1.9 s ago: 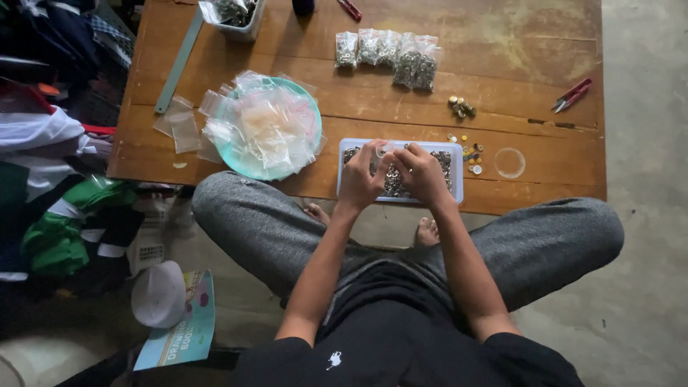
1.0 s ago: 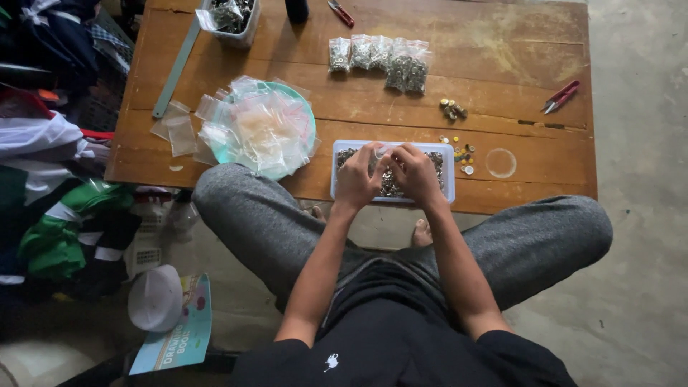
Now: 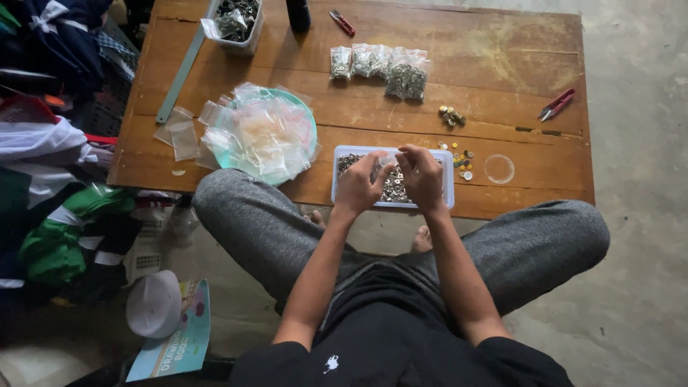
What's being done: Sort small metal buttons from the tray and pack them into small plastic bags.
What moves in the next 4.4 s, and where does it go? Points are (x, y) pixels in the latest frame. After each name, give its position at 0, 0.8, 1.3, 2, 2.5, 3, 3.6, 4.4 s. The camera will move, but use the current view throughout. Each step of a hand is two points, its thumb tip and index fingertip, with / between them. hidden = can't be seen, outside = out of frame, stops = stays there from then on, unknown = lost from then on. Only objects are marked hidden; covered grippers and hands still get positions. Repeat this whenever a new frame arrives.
left hand: (394, 166)/(387, 156) (392, 167)/(387, 161) (384, 171)/(378, 139) (395, 173)/(383, 151) (398, 173)/(384, 147) (394, 170)/(386, 155) (397, 176)/(392, 169) (394, 159)/(391, 148)
right hand: (396, 154)/(398, 149) (402, 154)/(399, 155) (385, 173)/(387, 168) (394, 160)/(392, 156) (395, 158)/(391, 155) (398, 155)/(395, 151) (398, 161)/(399, 156) (415, 161)/(410, 159)

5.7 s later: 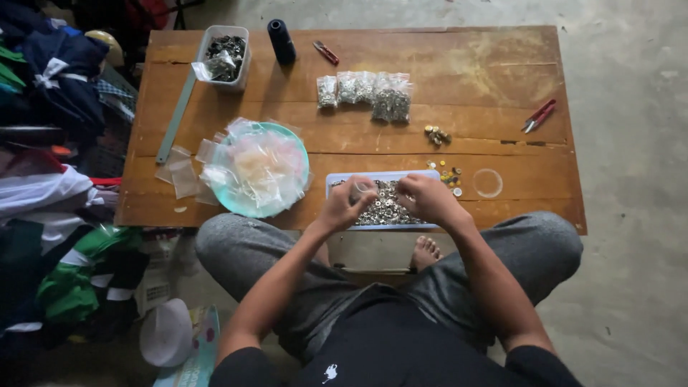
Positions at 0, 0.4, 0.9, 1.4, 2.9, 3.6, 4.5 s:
small clear plastic bag with metal buttons: (361, 190) (376, 200) (370, 194) (368, 191) (377, 201) stops
left hand: (378, 196)/(374, 188) (388, 204)/(384, 195) (387, 202)/(380, 187) (381, 196)/(379, 177) (391, 209)/(389, 198) (385, 208)/(387, 196) (390, 220)/(384, 203)
right hand: (398, 200)/(402, 193) (388, 192)/(384, 186) (396, 183)/(392, 179) (393, 209)/(391, 200) (390, 190)/(384, 189) (384, 204)/(380, 201) (386, 203)/(385, 197)

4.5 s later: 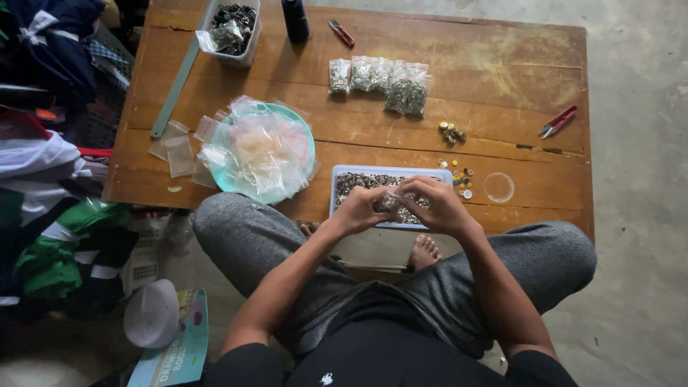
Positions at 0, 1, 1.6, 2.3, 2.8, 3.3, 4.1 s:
small clear plastic bag with metal buttons: (388, 201) (387, 197) (386, 200) (388, 193) (381, 191) stops
left hand: (400, 218)/(395, 200) (397, 207)/(395, 198) (397, 210)/(390, 205) (403, 206)/(393, 197) (399, 204)/(389, 193) (399, 202)/(388, 187) (400, 207)/(390, 187)
right hand: (399, 200)/(398, 194) (401, 199)/(396, 196) (395, 206)/(390, 197) (404, 189)/(401, 180) (395, 210)/(396, 199) (400, 199)/(399, 196) (397, 203)/(395, 194)

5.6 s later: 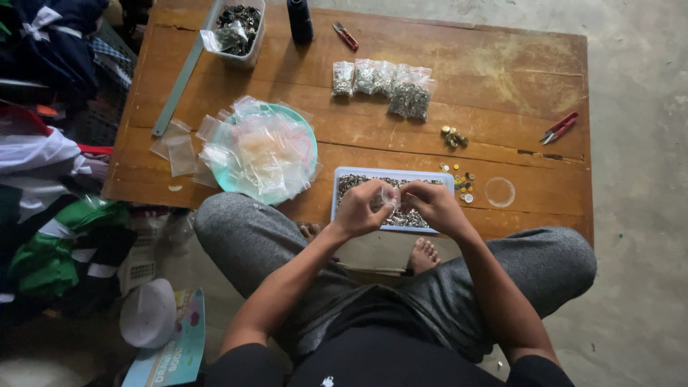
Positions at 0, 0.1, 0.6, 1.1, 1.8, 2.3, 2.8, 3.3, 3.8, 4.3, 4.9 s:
right hand: (405, 198)/(397, 195) (403, 200)/(394, 199) (401, 204)/(395, 200) (407, 200)/(401, 193) (405, 195)/(402, 190) (385, 212)/(386, 208) (402, 202)/(397, 198) (402, 199)/(400, 195) (403, 197)/(400, 196) (403, 195)/(396, 188) (398, 196)/(395, 190)

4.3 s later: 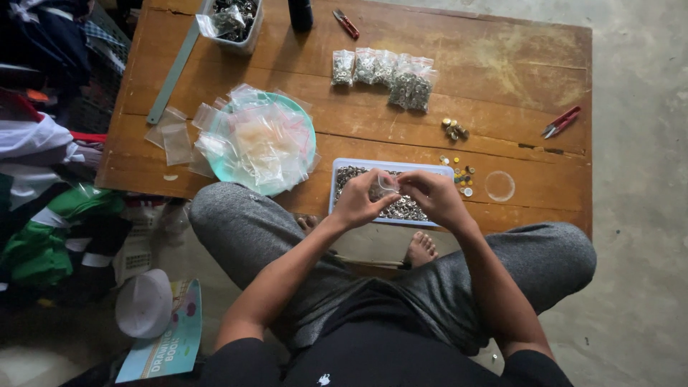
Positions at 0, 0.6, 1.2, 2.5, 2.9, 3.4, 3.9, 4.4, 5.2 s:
left hand: (401, 196)/(393, 183) (401, 197)/(394, 185) (398, 194)/(394, 184) (397, 194)/(387, 187) (396, 193)/(387, 187) (398, 194)/(388, 186) (400, 201)/(391, 194) (405, 195)/(395, 187) (406, 180)/(396, 179)
right hand: (402, 187)/(396, 179) (398, 188)/(395, 182) (404, 185)/(399, 178) (380, 211)/(383, 212) (388, 194)/(388, 184) (392, 172)/(403, 181) (398, 173)/(411, 183) (393, 183)/(402, 178) (385, 182)/(384, 185)

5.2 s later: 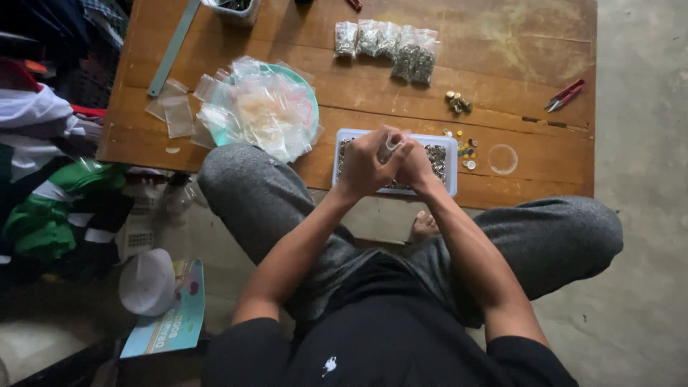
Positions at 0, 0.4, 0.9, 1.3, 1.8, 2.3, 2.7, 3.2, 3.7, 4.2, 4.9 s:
small clear plastic bag with metal buttons: (391, 146) (392, 145) (392, 142) (391, 145) (398, 149) (396, 148) (402, 154) (410, 159) (408, 164) stops
left hand: (410, 144)/(400, 144) (411, 145)/(403, 142) (410, 142)/(397, 144) (411, 147)/(400, 147) (415, 151)/(399, 153) (414, 151)/(402, 153) (421, 156)/(407, 158) (426, 168)/(413, 164) (433, 171)/(420, 169) stops
right hand: (387, 156)/(387, 160) (382, 153)/(385, 158) (409, 137)/(423, 155) (427, 118)/(435, 147) (409, 132)/(426, 150) (411, 129)/(417, 141) (411, 121)/(424, 147) (417, 118)/(421, 138) (409, 119)/(416, 142) (408, 121)/(416, 140) (405, 124)/(411, 145)

